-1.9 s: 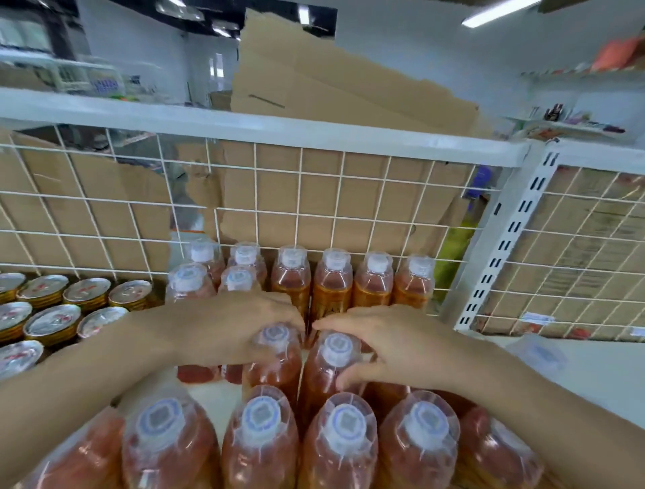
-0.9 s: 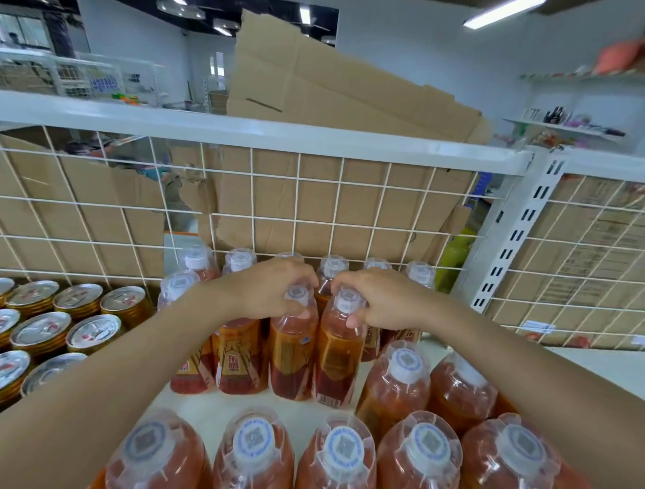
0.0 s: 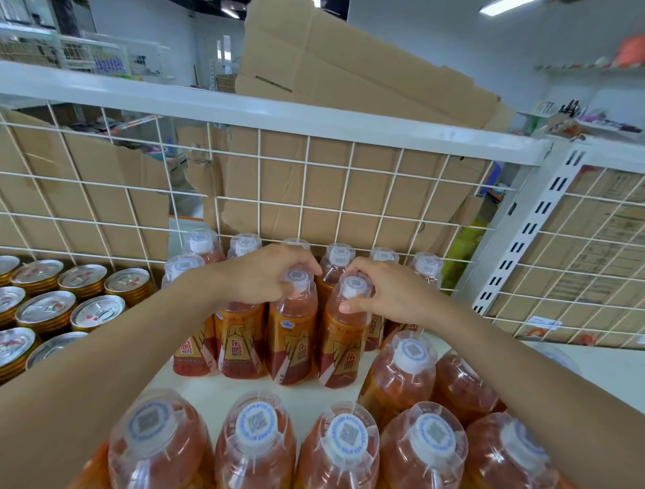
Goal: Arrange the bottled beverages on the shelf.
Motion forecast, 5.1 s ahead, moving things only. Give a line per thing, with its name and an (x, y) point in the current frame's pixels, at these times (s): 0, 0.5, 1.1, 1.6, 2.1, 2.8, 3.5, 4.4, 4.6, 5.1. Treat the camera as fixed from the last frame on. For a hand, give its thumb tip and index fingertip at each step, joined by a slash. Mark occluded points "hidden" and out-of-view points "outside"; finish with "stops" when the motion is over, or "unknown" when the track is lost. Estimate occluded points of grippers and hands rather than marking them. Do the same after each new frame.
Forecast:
orange drink bottle with clear cap: (399, 375) (399, 375) (399, 375) (399, 375) (399, 375) (418, 379) (405, 347) (392, 340) stops
orange drink bottle with clear cap: (467, 385) (467, 385) (467, 385) (467, 385) (467, 385) (481, 378) (449, 342) (436, 341) (437, 342) (428, 339)
left hand: (299, 287)/(326, 269) (303, 293)/(323, 267) (299, 308)/(314, 271) (317, 278)/(339, 242) (362, 317)/(367, 262) (443, 375)/(437, 335) (421, 311)/(421, 285) (404, 319)/(413, 279) stops
right hand: (335, 303)/(341, 271) (326, 297)/(339, 270) (320, 295)/(336, 265) (337, 281)/(345, 234) (472, 320)/(476, 264) (469, 381)/(440, 327) (444, 314)/(432, 283) (417, 296)/(444, 286) (420, 311)/(434, 275) (419, 323)/(425, 274)

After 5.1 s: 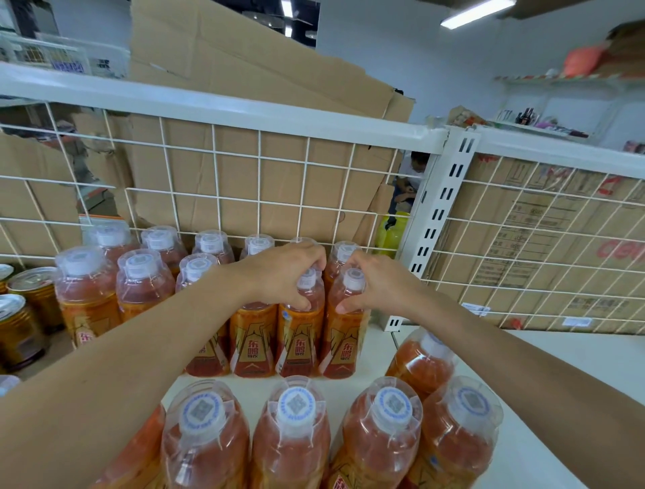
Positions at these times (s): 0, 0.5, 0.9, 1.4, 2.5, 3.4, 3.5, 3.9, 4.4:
orange drink bottle with clear cap: (300, 326) (300, 323) (300, 299) stops
orange drink bottle with clear cap: (344, 325) (345, 325) (348, 306) stops
orange drink bottle with clear cap: outside outside outside outside outside outside outside (8, 366) (49, 360)
orange drink bottle with clear cap: outside outside outside outside outside (77, 383) (91, 371) (103, 364) (105, 364)
left hand: (311, 305)/(324, 269) (311, 300)/(321, 264) (297, 304)/(299, 246) outside outside (4, 356)/(38, 282) (20, 348)/(54, 280) (54, 333)/(77, 273) (61, 386)/(74, 310)
right hand: (332, 309)/(343, 262) (341, 309)/(346, 259) (398, 302)/(407, 241) outside/(409, 464) outside (59, 356)/(74, 291) (69, 348)/(93, 288) (64, 339)/(121, 286) (73, 364)/(112, 287)

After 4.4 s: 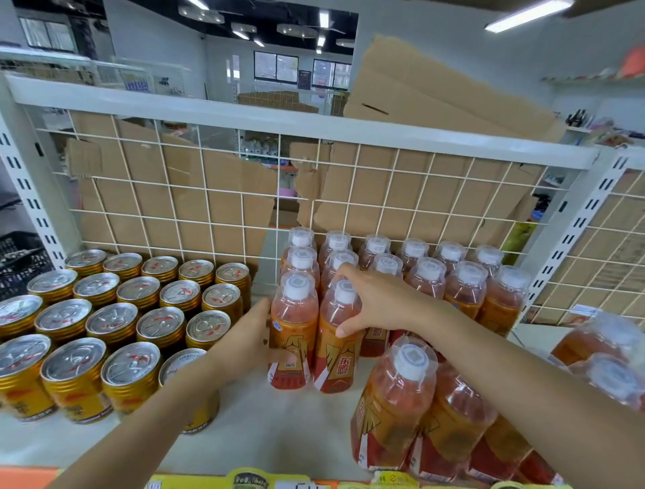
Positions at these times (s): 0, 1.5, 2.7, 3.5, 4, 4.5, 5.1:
orange drink bottle with clear cap: (338, 338) (354, 333) stops
orange drink bottle with clear cap: (393, 405) (393, 405) (404, 372) (398, 341) (390, 339) (390, 340) (404, 337)
orange drink bottle with clear cap: (450, 423) (450, 423) (452, 365) (450, 350) (438, 343) (435, 342) (445, 353)
left hand: (299, 353)/(292, 296) (308, 336)/(310, 287) (441, 353)/(457, 304) (420, 328)/(432, 276) (403, 330)/(425, 272) (413, 334)/(422, 280) (405, 329)/(413, 281)
right hand: (332, 335)/(335, 278) (449, 353)/(460, 303) (453, 338)/(443, 291) (457, 343)/(445, 295) (450, 334)/(426, 294) (446, 330)/(421, 292) (498, 312)/(488, 268)

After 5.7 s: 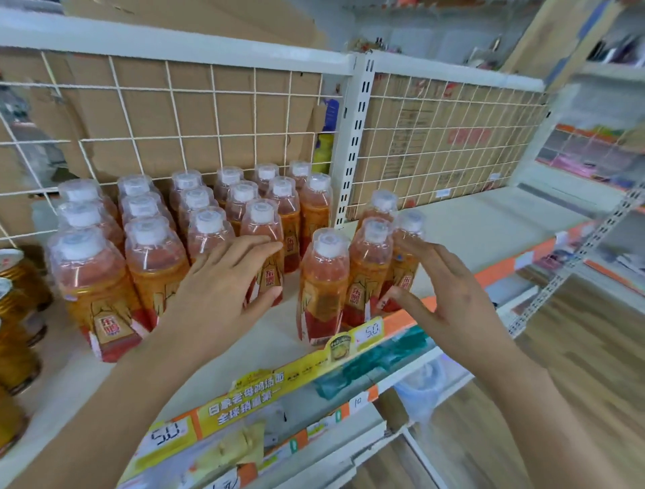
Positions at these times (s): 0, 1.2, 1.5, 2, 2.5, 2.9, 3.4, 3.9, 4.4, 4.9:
orange drink bottle with clear cap: (322, 287) (315, 258) (300, 251) (303, 250) (304, 249) (300, 249) (304, 248) stops
orange drink bottle with clear cap: (366, 272) (361, 251) (348, 247) (345, 235) (340, 234) stops
orange drink bottle with clear cap: (401, 260) (401, 260) (401, 260) (401, 260) (401, 260) (401, 260) (401, 260) (401, 260) (361, 275) (270, 304)
left hand: (278, 284)/(277, 246) (329, 220)/(326, 199) (298, 207)/(306, 188) (300, 210)/(318, 192) (317, 222)/(320, 186) (306, 218)/(314, 183) (320, 219)/(320, 175) (326, 249)/(321, 217) (313, 297)/(305, 256) (305, 328)/(262, 277)
right hand: (393, 283)/(393, 243) (352, 226)/(336, 203) (337, 218)/(319, 196) (342, 206)/(325, 189) (341, 205)/(320, 194) (339, 226)/(318, 194) (341, 224)/(318, 189) (399, 230)/(406, 196) (348, 270)/(364, 231) (327, 257)/(328, 230)

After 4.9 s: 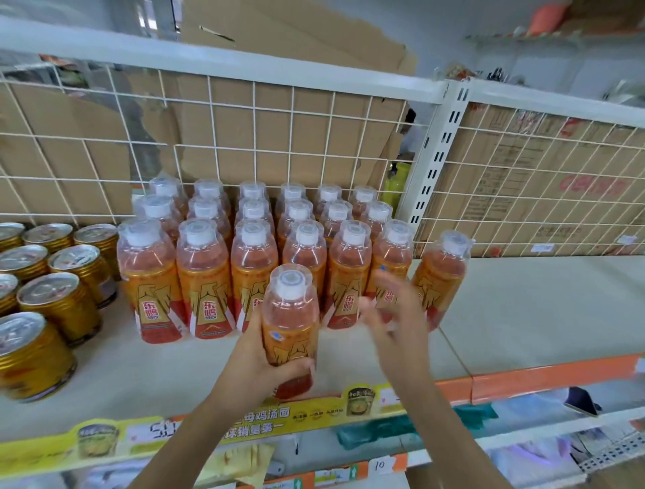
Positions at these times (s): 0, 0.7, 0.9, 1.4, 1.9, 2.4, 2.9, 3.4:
orange drink bottle with clear cap: (290, 331) (239, 324) (238, 326) (151, 333) (140, 327) (157, 318) (149, 319) (150, 318)
orange drink bottle with clear cap: (438, 280) (437, 293) (435, 310) (310, 326) (194, 323) (201, 318) stops
left hand: (316, 370)/(288, 301) (266, 354)/(235, 302) (266, 354)/(235, 303) (193, 357)/(154, 316) (164, 387)/(138, 325) (160, 366)/(155, 322) (143, 366)/(147, 313) (152, 366)/(148, 321)
right hand: (360, 297)/(370, 268) (417, 296)/(441, 272) (412, 316)/(439, 289) (291, 354)/(308, 297) (183, 346)/(208, 295) (169, 358)/(226, 304) (188, 351)/(231, 303) (180, 355)/(224, 310)

